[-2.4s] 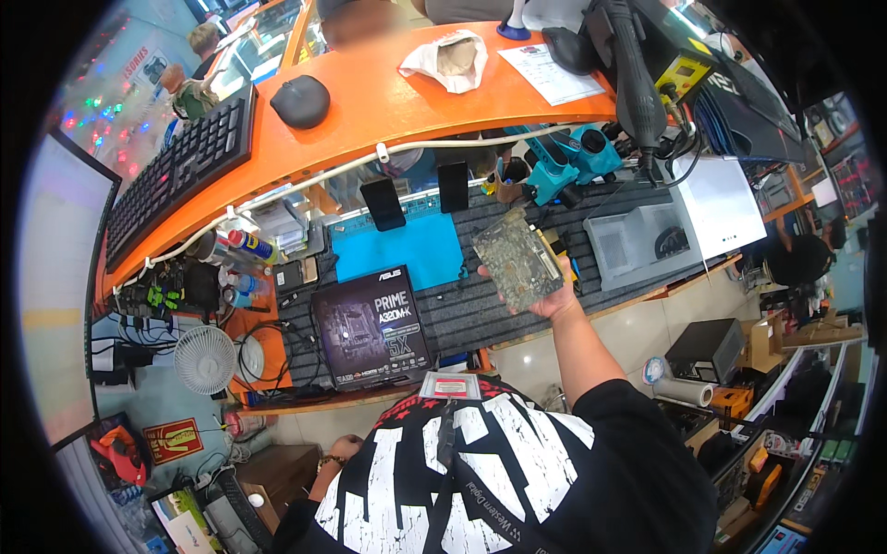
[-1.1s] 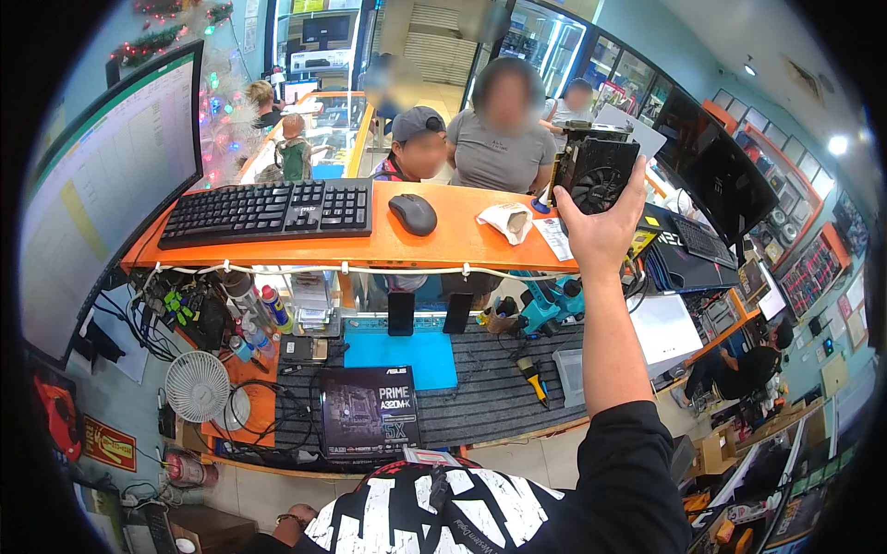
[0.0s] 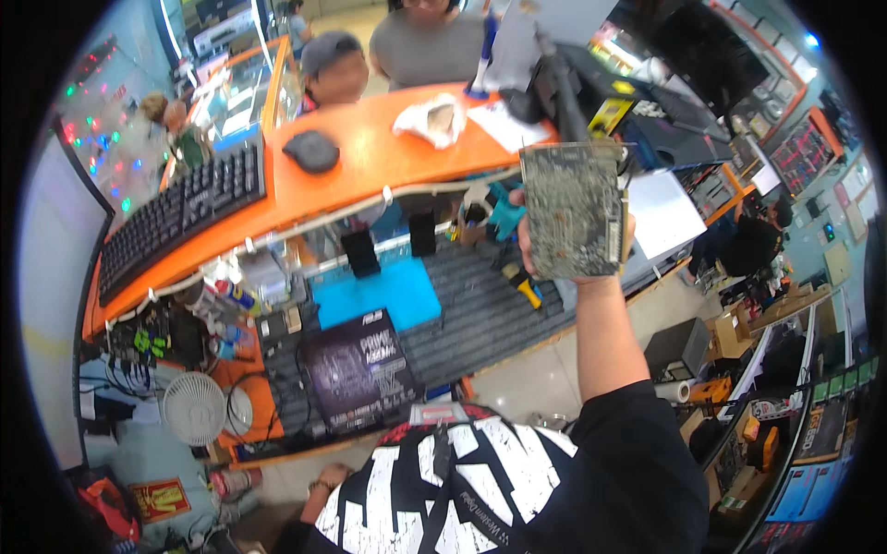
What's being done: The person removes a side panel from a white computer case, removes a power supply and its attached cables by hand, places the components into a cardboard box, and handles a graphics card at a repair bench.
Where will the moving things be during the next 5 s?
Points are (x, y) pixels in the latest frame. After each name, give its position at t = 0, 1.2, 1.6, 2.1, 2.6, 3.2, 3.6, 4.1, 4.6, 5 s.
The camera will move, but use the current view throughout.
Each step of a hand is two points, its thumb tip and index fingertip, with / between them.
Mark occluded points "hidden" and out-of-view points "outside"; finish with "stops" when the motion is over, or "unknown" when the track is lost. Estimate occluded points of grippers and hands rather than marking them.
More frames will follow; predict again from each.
dusty graphics card: (574, 211) (490, 289) (481, 285) (488, 280) stops
ASUS Prime motherboard box: (359, 373) (359, 373) (359, 373) (359, 373) (359, 373) (359, 373) (357, 372) (349, 371) (527, 388) (648, 378)
left hand: (352, 465)/(351, 467) (450, 322)/(442, 323) (438, 309)/(433, 316) (472, 308)/(467, 310) (486, 344)/(485, 339) (352, 424)/(349, 425) (338, 408)/(319, 407) (333, 412)/(325, 400) (345, 408)/(351, 416) (398, 401)/(385, 404)
right hand: (639, 215)/(537, 169) (509, 284)/(485, 288) (505, 282)/(493, 288) (480, 305)/(476, 308) (474, 319)/(470, 317) (504, 287)/(508, 274) (426, 378)/(429, 367) (405, 375)/(419, 381) (569, 410)/(568, 408) (646, 415)/(634, 417)

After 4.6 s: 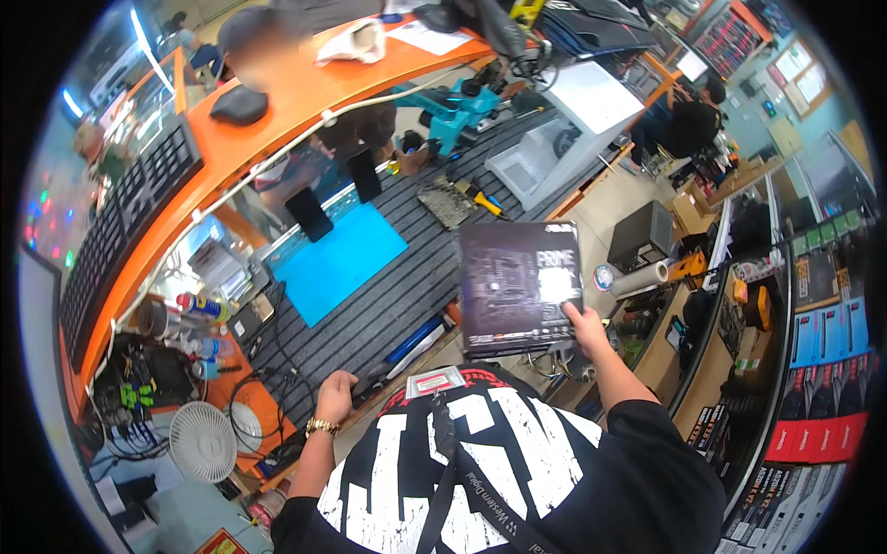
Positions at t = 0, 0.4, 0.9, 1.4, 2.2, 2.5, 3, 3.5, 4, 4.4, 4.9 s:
ASUS Prime motherboard box: (520, 285) (618, 264) (643, 170) (610, 130) (615, 136) stops
white computer case: (568, 132) (568, 132) (568, 132) (568, 132) (568, 132) (568, 132) (568, 132) (573, 112) (595, 120) (613, 136) (589, 184)
left hand: (348, 376)/(356, 382) (396, 348)/(385, 357) (463, 335)/(452, 342) (469, 351)/(458, 361) (580, 222)/(563, 227) (617, 174)/(619, 198) (571, 205)/(566, 216) (557, 129)/(529, 124) (583, 143)/(547, 129) (601, 162)/(556, 146) (549, 232)/(499, 206)
right hand: (565, 306)/(563, 306) (638, 298)/(627, 304) (651, 198)/(640, 202) (616, 155)/(606, 160) (619, 200)/(613, 201) (654, 172)/(646, 163) (637, 121)/(627, 120) (591, 66)/(575, 73) (621, 81)/(599, 85) (636, 92)/(617, 97) (626, 107)/(600, 116)

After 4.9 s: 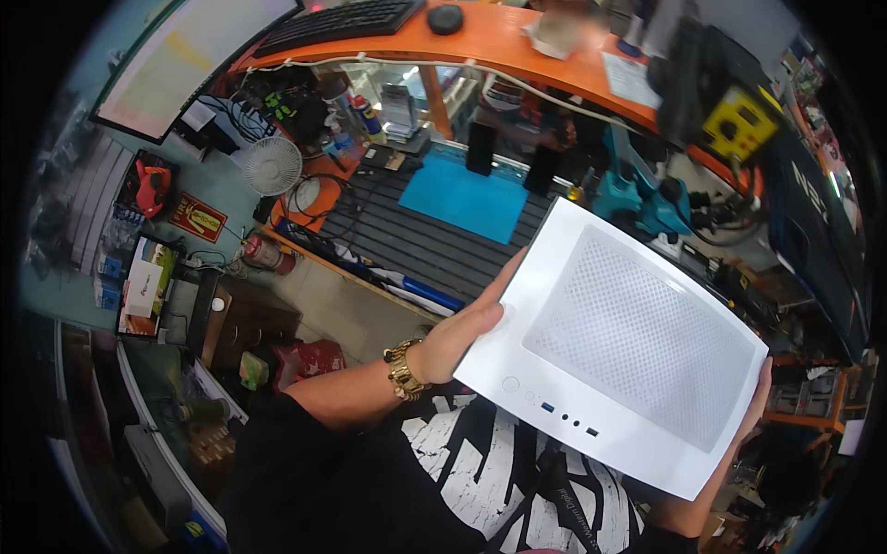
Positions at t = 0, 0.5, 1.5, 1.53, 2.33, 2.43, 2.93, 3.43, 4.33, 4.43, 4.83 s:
white computer case: (614, 346) (408, 186) (480, 199) (483, 202) (413, 170) stops
black power cord: hidden hidden (280, 157) (284, 160) (228, 150) (229, 154) (233, 170) (269, 201) (318, 247) (315, 251) (323, 272)
long black video cable: (316, 201) (316, 201) (316, 201) (316, 201) (316, 201) (316, 201) (316, 201) (328, 216) (294, 215) (293, 217) (281, 219)
left hand: (502, 306)/(526, 258) (335, 153)/(372, 136) (391, 201)/(388, 198) (393, 202)/(389, 198) (314, 239)/(308, 232) (314, 241)/(308, 232) (324, 259)/(324, 253) (319, 218)/(311, 215) (293, 235)/(296, 231) (290, 239)/(294, 234) (276, 243)/(280, 240)
right hand: (766, 363)/(737, 338) (630, 206)/(588, 189) (609, 223)/(606, 222) (610, 237)/(610, 236) (465, 331)/(474, 335) (428, 302)/(438, 303) (351, 253)/(351, 261) (378, 284)/(382, 286) (422, 312)/(432, 318) (422, 314)/(432, 319) (427, 323)/(427, 324)

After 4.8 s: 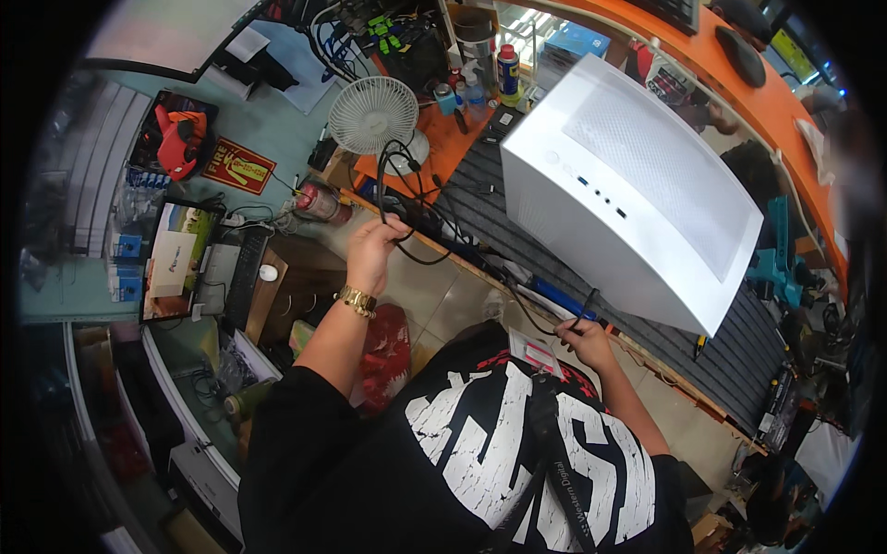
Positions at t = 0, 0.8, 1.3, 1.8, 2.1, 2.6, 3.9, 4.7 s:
black power cord: (543, 330) (571, 368) (568, 344) (304, 159) stops
long black video cable: (398, 194) (389, 178) (373, 162) (300, 55) (265, 28) (212, 125) (285, 237) (412, 177)
left hand: (391, 229)/(398, 226) (370, 190)/(375, 180) (341, 153)/(337, 133) (243, 95)/(263, 58) (137, 110)/(161, 54) (63, 224)/(64, 223) (192, 144)/(198, 151) (231, 110)/(258, 99)
right hand: (561, 332)/(558, 332) (564, 327)/(559, 324) (573, 318)/(571, 324) (486, 230)/(495, 213) (407, 128)/(417, 120) (443, 110)/(449, 111) (471, 168)/(479, 200) (555, 355)/(578, 379)

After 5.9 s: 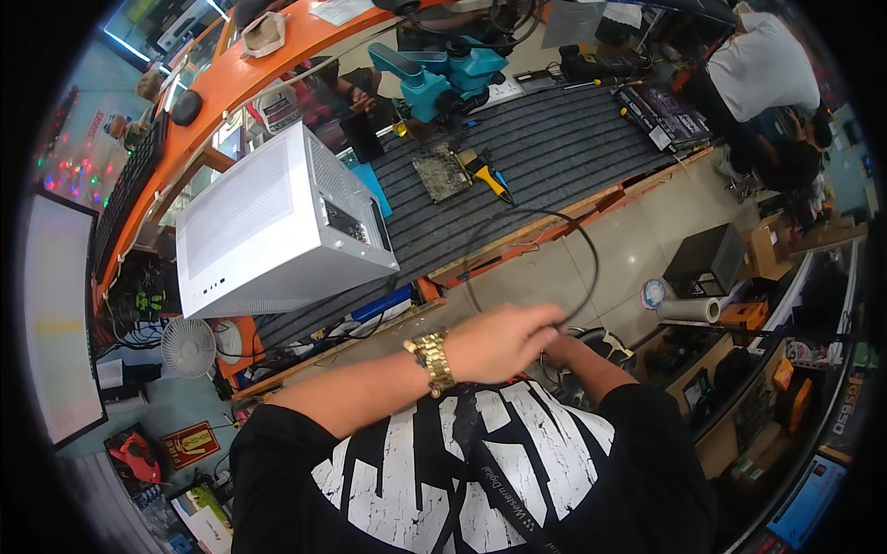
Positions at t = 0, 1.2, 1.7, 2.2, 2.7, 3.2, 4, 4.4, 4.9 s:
long black video cable: (541, 222) (524, 268) (538, 285) (531, 214) (524, 271) (529, 281) (510, 263) (473, 216) (510, 291)
left hand: (551, 332)/(555, 325) (483, 254)/(489, 272) (484, 273)/(497, 270) (343, 303)/(361, 346) (517, 295)/(511, 286) (516, 237)/(530, 265) (466, 234)/(478, 256) (439, 231)/(450, 254) (495, 260)/(505, 271)
right hand: (540, 360)/(534, 343) (571, 267)/(572, 288) (542, 261)/(540, 272) (602, 255)/(598, 257) (498, 305)/(502, 301) (569, 257)/(574, 258) (563, 243)/(541, 260) (601, 263)/(597, 263) (540, 253)/(536, 264)

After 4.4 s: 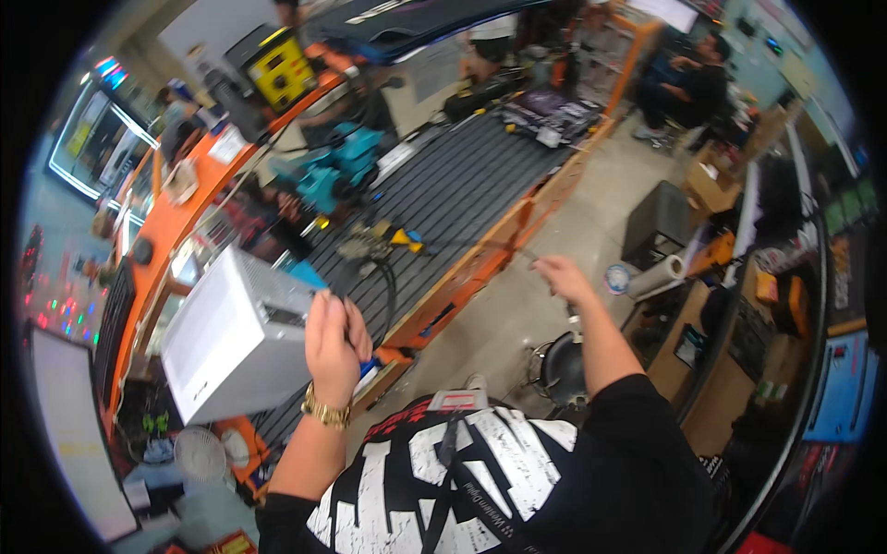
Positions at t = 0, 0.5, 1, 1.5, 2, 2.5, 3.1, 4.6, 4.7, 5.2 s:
long black video cable: (391, 277) (443, 330) (411, 311) (431, 283) (466, 214) (469, 163) (456, 159) stops
left hand: (340, 300)/(357, 315) (414, 308)/(428, 314) (384, 299)/(386, 309) (410, 297)/(409, 300) (438, 235)/(424, 227) (418, 154)/(407, 149) (421, 475)/(424, 478) (501, 475)/(506, 477) stops
right hand: (532, 276)/(530, 277) (453, 289)/(456, 299) (436, 278)/(433, 284) (446, 274)/(442, 272) (483, 194)/(485, 193) (473, 156)/(483, 151) (545, 283)/(542, 287) (511, 278)/(511, 279) stops

